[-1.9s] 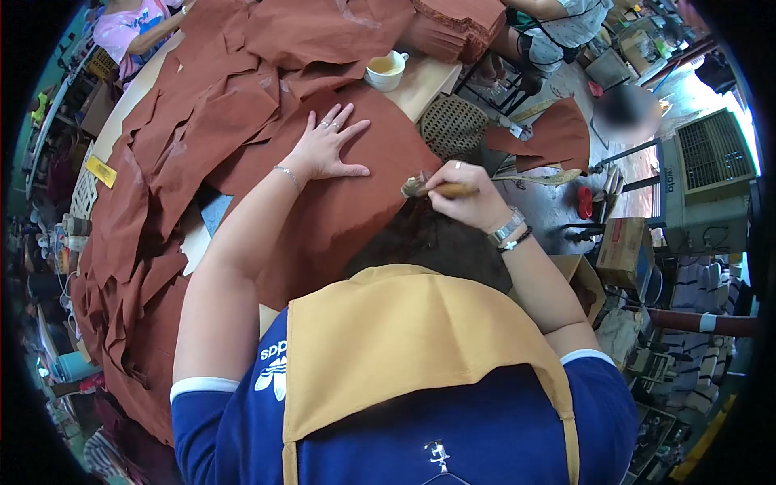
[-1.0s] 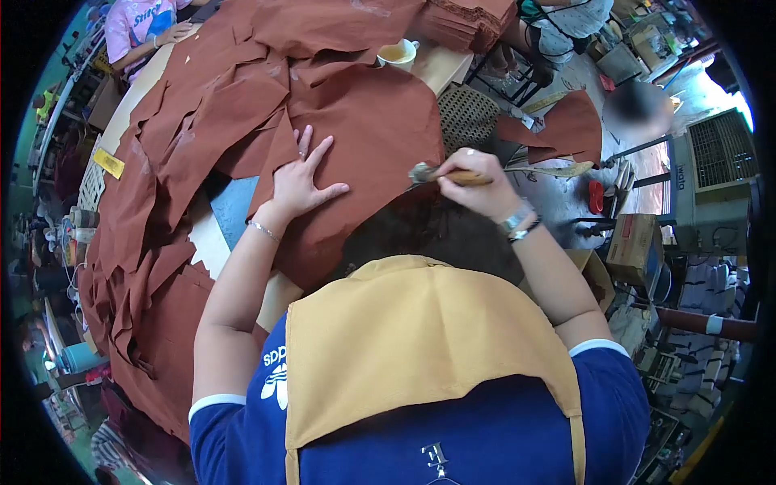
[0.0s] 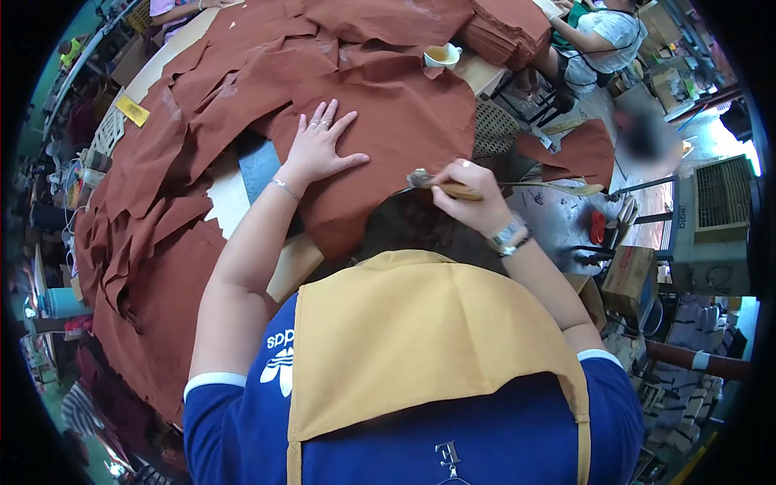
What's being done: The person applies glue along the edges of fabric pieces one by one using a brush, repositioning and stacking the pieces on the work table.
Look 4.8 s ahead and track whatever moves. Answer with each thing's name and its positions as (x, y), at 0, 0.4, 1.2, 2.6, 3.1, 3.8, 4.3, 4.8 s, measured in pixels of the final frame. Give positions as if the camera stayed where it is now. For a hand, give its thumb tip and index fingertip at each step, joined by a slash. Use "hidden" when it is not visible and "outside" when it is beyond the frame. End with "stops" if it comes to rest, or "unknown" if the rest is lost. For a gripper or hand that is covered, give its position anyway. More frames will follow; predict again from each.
wooden-handled glue brush: (444, 186) (449, 190) (423, 191) (592, 173) (595, 190) (541, 109) (516, 90) (518, 108)
rust-brown fabric piece: (378, 152) hidden hidden outside outside (247, 96) stops
rust-brown fabric piece: hidden hidden hidden hidden hidden (161, 324) (161, 324) (166, 299)
right hand: (441, 189)/(445, 183) (442, 194)/(447, 189) (418, 196)/(417, 188) (585, 169)/(586, 164) (589, 186)/(591, 183) (528, 105)/(521, 101) (504, 89)/(494, 82) (506, 107)/(500, 102)

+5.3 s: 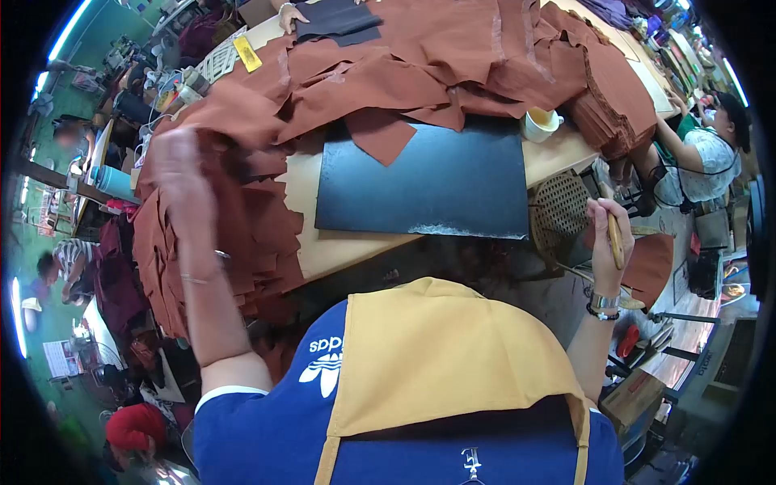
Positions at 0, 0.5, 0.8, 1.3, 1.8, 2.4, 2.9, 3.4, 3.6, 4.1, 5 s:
wooden-handled glue brush: (611, 226) (542, 188) (523, 174) (689, 295) (564, 196) (551, 196) (580, 128) (566, 111) (573, 122) (607, 187) (548, 247)
rust-brown fabric piece: (230, 152) (415, 191) (428, 189) (585, 218) (426, 214) (423, 200) (445, 194) (447, 192) (442, 192) (445, 189) (459, 193)
left hand: (185, 136)/(196, 138) (384, 173)/(370, 157) (396, 155)/(384, 145) (521, 238)/(533, 213) (336, 206)/(340, 186) (383, 191)/(368, 150) (434, 201)/(422, 155) (379, 174)/(368, 170) (379, 178)/(365, 145) (418, 206)/(408, 160) unknown
right hand: (598, 208)/(599, 201) (513, 193)/(531, 185) (498, 179)/(516, 172) (669, 256)/(683, 274) (534, 200)/(548, 197) (532, 200)/(540, 201) (573, 128)/(575, 119) (556, 113)/(561, 111) (573, 127)/(576, 120) (611, 189)/(605, 177) (543, 246)/(547, 242)

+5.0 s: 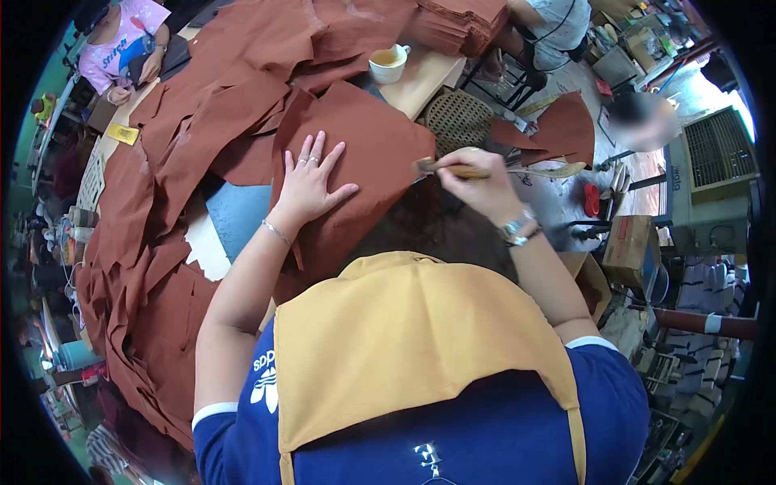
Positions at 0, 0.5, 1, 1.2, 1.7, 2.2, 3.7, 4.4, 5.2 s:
wooden-handled glue brush: (451, 169) (466, 178) (449, 177) (434, 175) (411, 198) (379, 215) (323, 239) (328, 242) (574, 176)
rust-brown fabric piece: (343, 171) (352, 169) (349, 164) (347, 166) (343, 168) (339, 170) (336, 174) (337, 171) outside
right hand: (445, 171)/(447, 165) (460, 181)/(461, 173) (447, 183)/(448, 176) (424, 182)/(426, 171) (408, 204)/(410, 197) (373, 222)/(374, 212) (323, 248)/(315, 241) (330, 251)/(328, 245) (576, 174)/(576, 169)

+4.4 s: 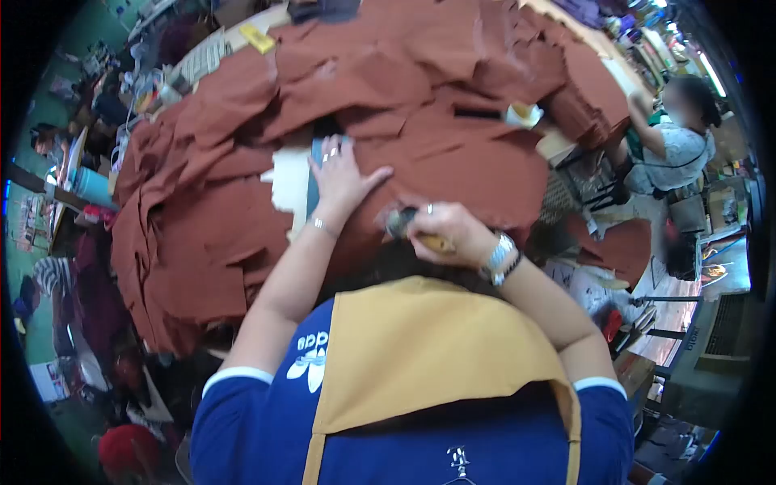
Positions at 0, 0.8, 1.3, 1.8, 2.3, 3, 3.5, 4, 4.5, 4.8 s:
wooden-handled glue brush: (420, 233) (623, 285) (607, 259) (591, 185) (560, 161) (584, 186) (581, 196) (589, 214) (582, 201) (569, 188)
rust-brown fabric piece: (443, 182) outside (400, 54) (377, 56) stops
rust-brown fabric piece: hidden hidden (201, 238) (201, 238) (199, 244) (225, 165) (367, 151) (341, 143) (173, 176) (187, 184)
left hand: (386, 171)/(347, 138) outside (388, 82)/(387, 88) (256, 199)/(244, 186) (143, 235)/(130, 237) (297, 148)/(294, 147) (356, 106)/(334, 83) (298, 78)/(290, 79) (89, 207)/(85, 216) (188, 204)/(172, 201)
right hand: (417, 241)/(419, 235) (626, 284)/(628, 280) (606, 255)/(607, 250) (582, 180)/(576, 171) (549, 161)/(544, 156) (569, 186)/(569, 180) (563, 192)/(567, 185) (574, 209)/(577, 203) (568, 199)/(569, 192) (554, 187)/(555, 181)

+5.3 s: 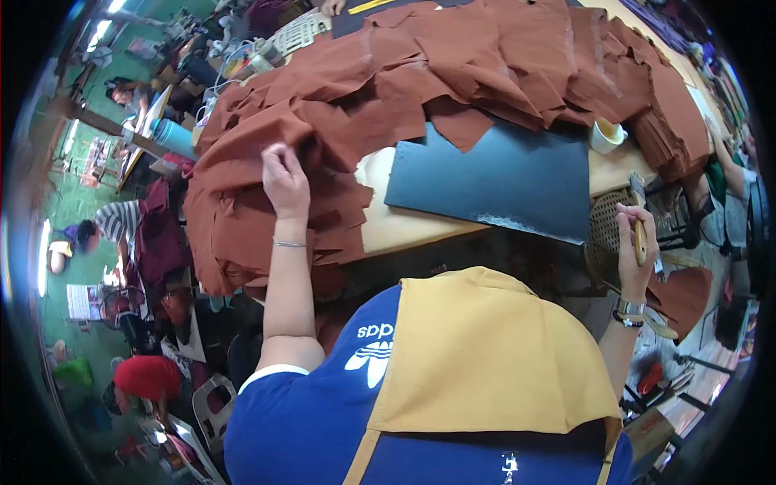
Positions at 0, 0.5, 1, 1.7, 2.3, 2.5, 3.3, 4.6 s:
wooden-handled glue brush: (639, 221) (649, 235) (640, 220) (714, 223) (680, 319) (617, 284) (611, 172) (639, 139)
rust-brown fabric piece: (267, 152) (438, 187) (431, 190) (585, 210) (591, 279) (558, 286) (496, 203) (510, 195)
left hand: (289, 149)/(285, 148) (476, 228)/(479, 213) (379, 153)/(375, 154) (574, 194)/(561, 172) (542, 262)/(552, 252) (498, 272)/(504, 256) (447, 163)/(440, 145) (497, 211)/(495, 157)
right hand: (624, 216)/(626, 209) (635, 225)/(640, 220) (623, 212)/(627, 206) (675, 214)/(706, 213) (652, 309)/(673, 314) (594, 289)/(611, 289) (590, 179)/(604, 177) (632, 141)/(635, 135)

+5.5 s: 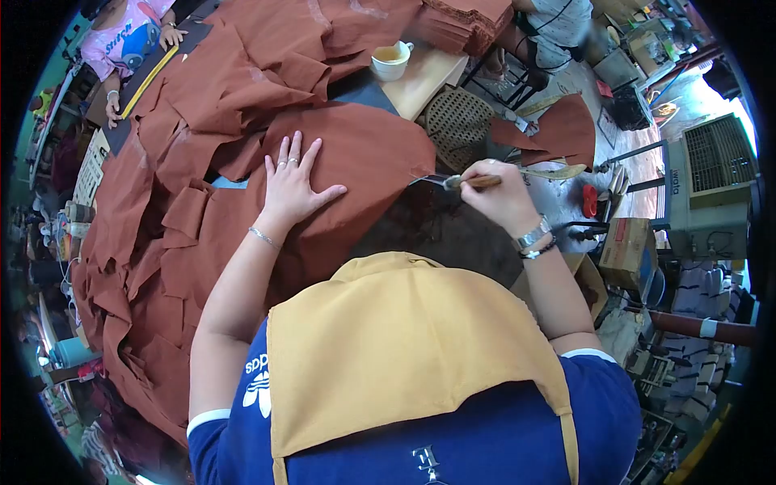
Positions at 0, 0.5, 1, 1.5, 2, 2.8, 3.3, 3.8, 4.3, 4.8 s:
wooden-handled glue brush: (472, 182) (454, 169) (457, 176) (449, 177) (459, 177) (378, 207) (388, 218) (359, 218) (333, 231) (411, 186)
rust-brown fabric piece: (344, 172) (348, 171) (355, 165) (343, 161) (348, 152) (345, 157) (343, 160) (344, 160) (349, 165) (338, 156)
right hand: (464, 185)/(466, 177) (446, 174)/(444, 165) (454, 182)/(454, 175) (445, 183)/(446, 175) (449, 180)/(450, 173) (375, 214)/(378, 207) (382, 225)/(385, 218) (352, 225)/(349, 217) (329, 238)/(324, 231) (400, 191)/(398, 180)

